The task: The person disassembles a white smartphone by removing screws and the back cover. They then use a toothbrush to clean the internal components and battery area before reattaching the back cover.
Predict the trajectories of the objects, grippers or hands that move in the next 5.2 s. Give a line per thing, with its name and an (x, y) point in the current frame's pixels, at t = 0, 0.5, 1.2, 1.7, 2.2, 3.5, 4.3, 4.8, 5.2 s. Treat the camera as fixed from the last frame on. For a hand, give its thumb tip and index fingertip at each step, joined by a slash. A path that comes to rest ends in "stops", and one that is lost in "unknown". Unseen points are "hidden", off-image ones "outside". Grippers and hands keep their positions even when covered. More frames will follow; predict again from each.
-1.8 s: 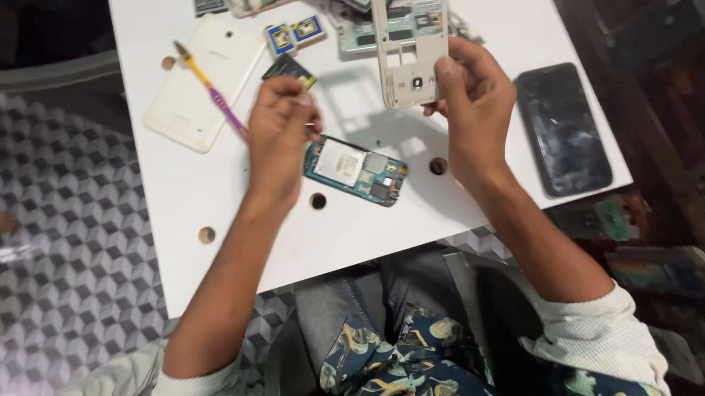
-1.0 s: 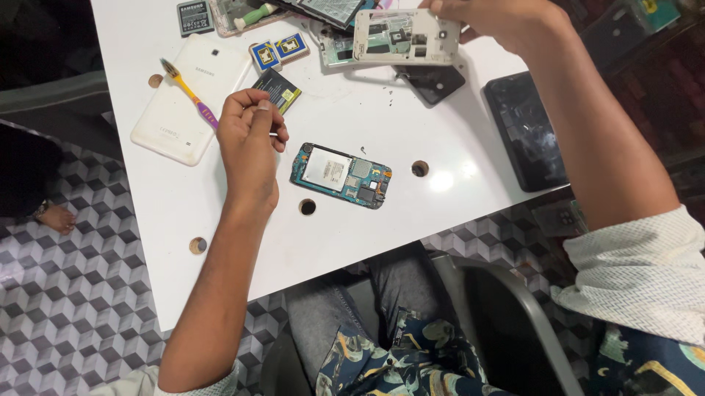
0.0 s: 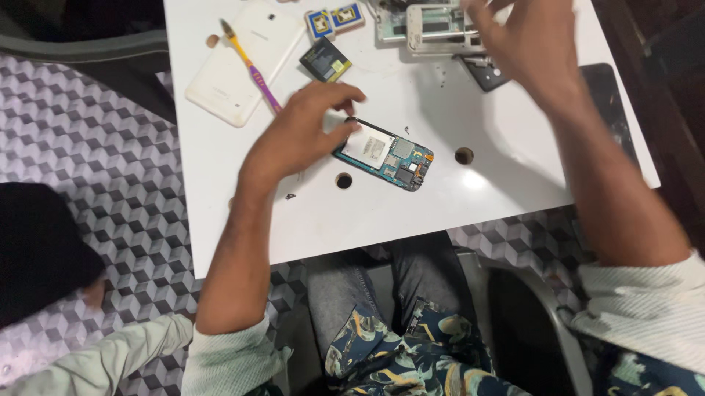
opened smartphone with blue circuit board: (383, 154) (383, 149) (368, 62) (381, 72) (379, 73) (388, 83) (395, 73) stops
yellow and purple toothbrush: (251, 68) (251, 68) (251, 68) (251, 68) (241, 62) (289, 21) (340, 80) (341, 79) (329, 71)
left hand: (354, 131)/(358, 96) (360, 182)/(364, 131) (357, 85)/(354, 65) (338, 85)/(344, 72) (252, 62)/(232, 71) (293, 58)/(275, 11) (320, 103)/(337, 63) (325, 107)/(346, 67) (315, 102)/(339, 61)
right hand: (467, 12)/(472, 5) (430, 54)/(425, 33) (406, 73)/(388, 68) (391, 78)/(381, 74) (386, 74)/(377, 69) (425, 28)/(355, 61) (434, 18)/(368, 52) (452, 13)/(364, 55) (434, 21)/(364, 56)

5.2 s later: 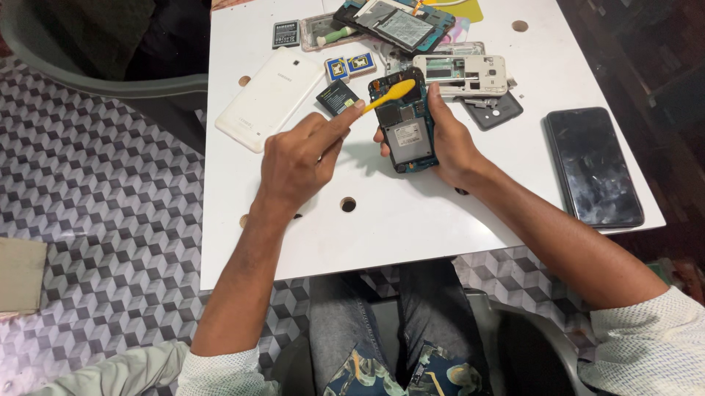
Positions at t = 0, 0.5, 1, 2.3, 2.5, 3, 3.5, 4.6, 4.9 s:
opened smartphone with blue circuit board: (404, 120) (404, 120) (400, 123) (413, 111) (411, 115) (407, 116) (410, 119) (419, 122) (418, 121)
yellow and purple toothbrush: (356, 114) (345, 107) (361, 116) (367, 134) (349, 109) (340, 99) (363, 106) (370, 139) (363, 132)
left hand: (343, 138)/(364, 106) (339, 129)/(352, 97) (350, 141)/(368, 107) (348, 147)/(367, 118) (344, 137)/(358, 106) (336, 124)/(344, 89) (352, 139)/(366, 101) (346, 154)/(372, 119) (345, 154)/(370, 122)
right hand: (437, 85)/(384, 110) (436, 85)/(384, 109) (445, 83)/(379, 113) (453, 76)/(388, 94) (446, 78)/(387, 101) (439, 87)/(387, 103) (443, 95)/(391, 97) (452, 88)/(400, 97) (452, 87)/(400, 95)

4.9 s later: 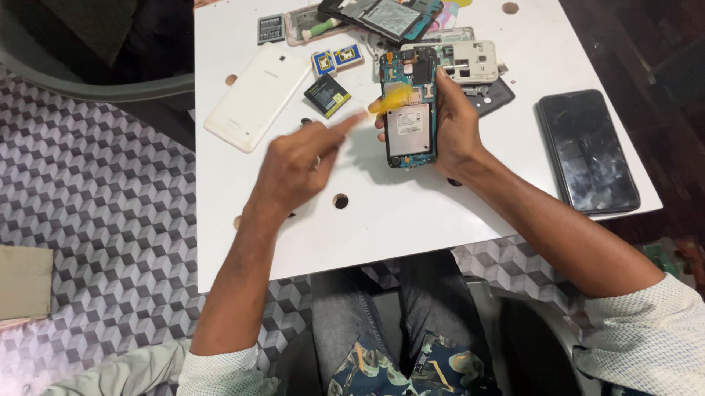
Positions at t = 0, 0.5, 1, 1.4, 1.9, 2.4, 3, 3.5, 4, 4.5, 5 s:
opened smartphone with blue circuit board: (409, 108) (420, 100) (470, 66) (482, 62) (484, 63) (481, 67) (476, 67) (477, 67) (477, 69) (475, 74) (449, 79)
yellow and purple toothbrush: (352, 122) (367, 137) (395, 146) (393, 140) (405, 147) (372, 116) (385, 128) (368, 123) (382, 132) (382, 138) (370, 120)
left hand: (336, 146)/(359, 112) (347, 160)/(376, 133) (371, 164)/(401, 134) (371, 164)/(401, 133) (376, 163)/(407, 136) (362, 150)/(386, 118) (364, 158)/(391, 125) (348, 150)/(375, 115) stops
right hand: (443, 71)/(389, 82) (456, 67)/(398, 78) (524, 46)/(461, 31) (543, 52)/(476, 29) (543, 51)/(471, 36) (541, 48)/(474, 37) (533, 46)/(462, 35) (538, 46)/(467, 35) (539, 47)/(460, 52) (533, 53)/(455, 51) (499, 51)/(425, 42)

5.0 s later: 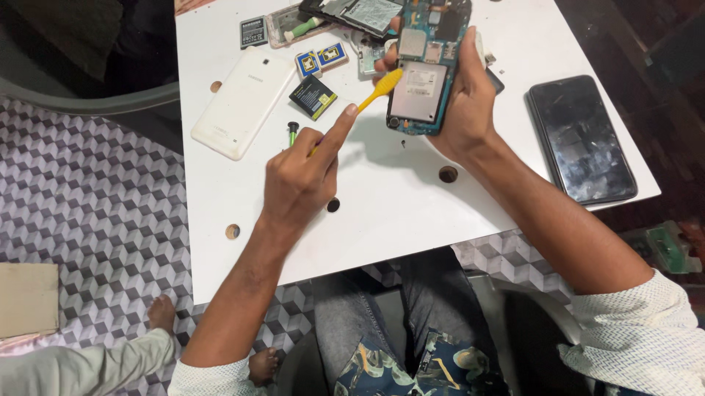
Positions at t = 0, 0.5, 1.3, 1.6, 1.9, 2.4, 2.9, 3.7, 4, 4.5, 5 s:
opened smartphone with blue circuit board: (426, 66) (397, 86) (418, 69) (407, 76) (392, 98) (391, 100) (385, 106) (408, 90) (412, 85) (412, 85) (386, 101)
yellow and purple toothbrush: (348, 116) (367, 130) (340, 138) (340, 132) (393, 168) (389, 198) (393, 208) (328, 158) (328, 153) (325, 144) (375, 178)
left hand: (332, 147)/(354, 112) (344, 160)/(373, 126) (316, 155)/(343, 119) (338, 155)/(335, 123) (373, 174)/(365, 154) (380, 183)/(381, 157) (380, 186)/(381, 163) (339, 161)/(292, 167) (336, 159)/(291, 162) (326, 146)/(286, 157) (371, 178)/(368, 145)
right hand: (476, 32)/(398, 28) (438, 47)/(363, 51) (462, 31)/(386, 29) (446, 38)/(375, 40) (426, 50)/(358, 57) (428, 57)/(357, 67) (421, 64)/(350, 77) (452, 50)/(387, 73) (460, 48)/(398, 74) (457, 48)/(397, 71) (422, 59)/(357, 63)

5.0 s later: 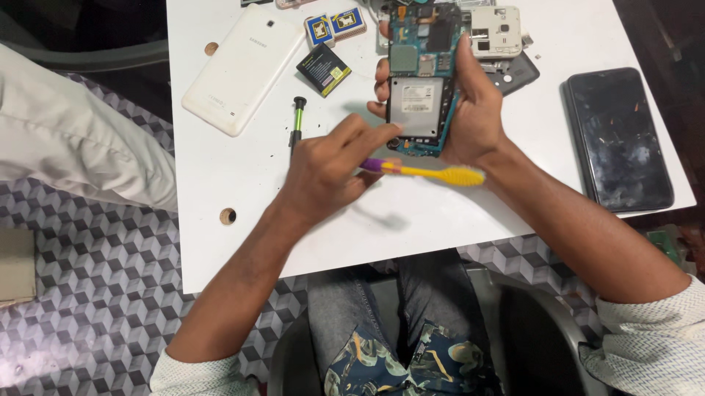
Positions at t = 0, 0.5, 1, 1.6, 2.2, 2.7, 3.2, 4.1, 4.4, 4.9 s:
opened smartphone with blue circuit board: (421, 80) (416, 84) (415, 83) (414, 84) (412, 81) (415, 78) (409, 76) (382, 74) (424, 126) (413, 161)
yellow and purple toothbrush: (399, 169) (418, 184) (419, 190) (418, 179) (413, 166) (404, 150) (398, 142) (353, 109) (264, 55) (277, 100)
left hand: (394, 169)/(395, 131) (408, 172)/(404, 142) (410, 171)/(404, 145) (411, 167)/(398, 146) (407, 157)/(391, 136) (398, 155)/(385, 128) (397, 149)/(385, 113) (373, 146)/(365, 123) (296, 97)/(290, 76) (262, 114)/(261, 101)
right hand: (472, 32)/(391, 30) (461, 36)/(378, 35) (462, 38)/(380, 33) (461, 40)/(379, 37) (424, 64)/(383, 75) (426, 60)/(390, 69) (421, 60)/(371, 79) (395, 136)/(378, 85) (435, 191)/(421, 135) (437, 210)/(424, 158)

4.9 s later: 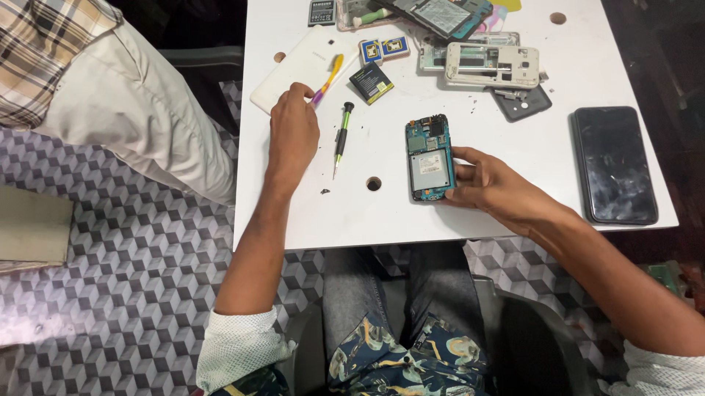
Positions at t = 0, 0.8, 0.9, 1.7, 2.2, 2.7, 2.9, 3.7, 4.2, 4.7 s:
yellow and purple toothbrush: (321, 93) (328, 99) (328, 99) (336, 86) stops
green and black precision screwdriver: (342, 140) (342, 140) (342, 140) (342, 140) (350, 109) (356, 67) (360, 57) (347, 60) (390, 84) (409, 56)
left hand: (307, 104)/(308, 93) (326, 111)/(322, 98) (330, 110)/(325, 98) (353, 129)/(335, 131) (349, 128)/(336, 130) (337, 97)/(333, 98) (330, 84)/(326, 75) (345, 87)/(351, 92) (379, 121)/(376, 122) (356, 104)/(377, 92)
right hand: (448, 197)/(440, 155) (444, 197)/(450, 146) (447, 197)/(449, 152) (441, 196)/(439, 166) (451, 202)/(429, 190) (448, 205)/(441, 179) (453, 194)/(456, 159) (439, 209)/(446, 168) (439, 208)/(447, 170) (443, 200)/(448, 164)

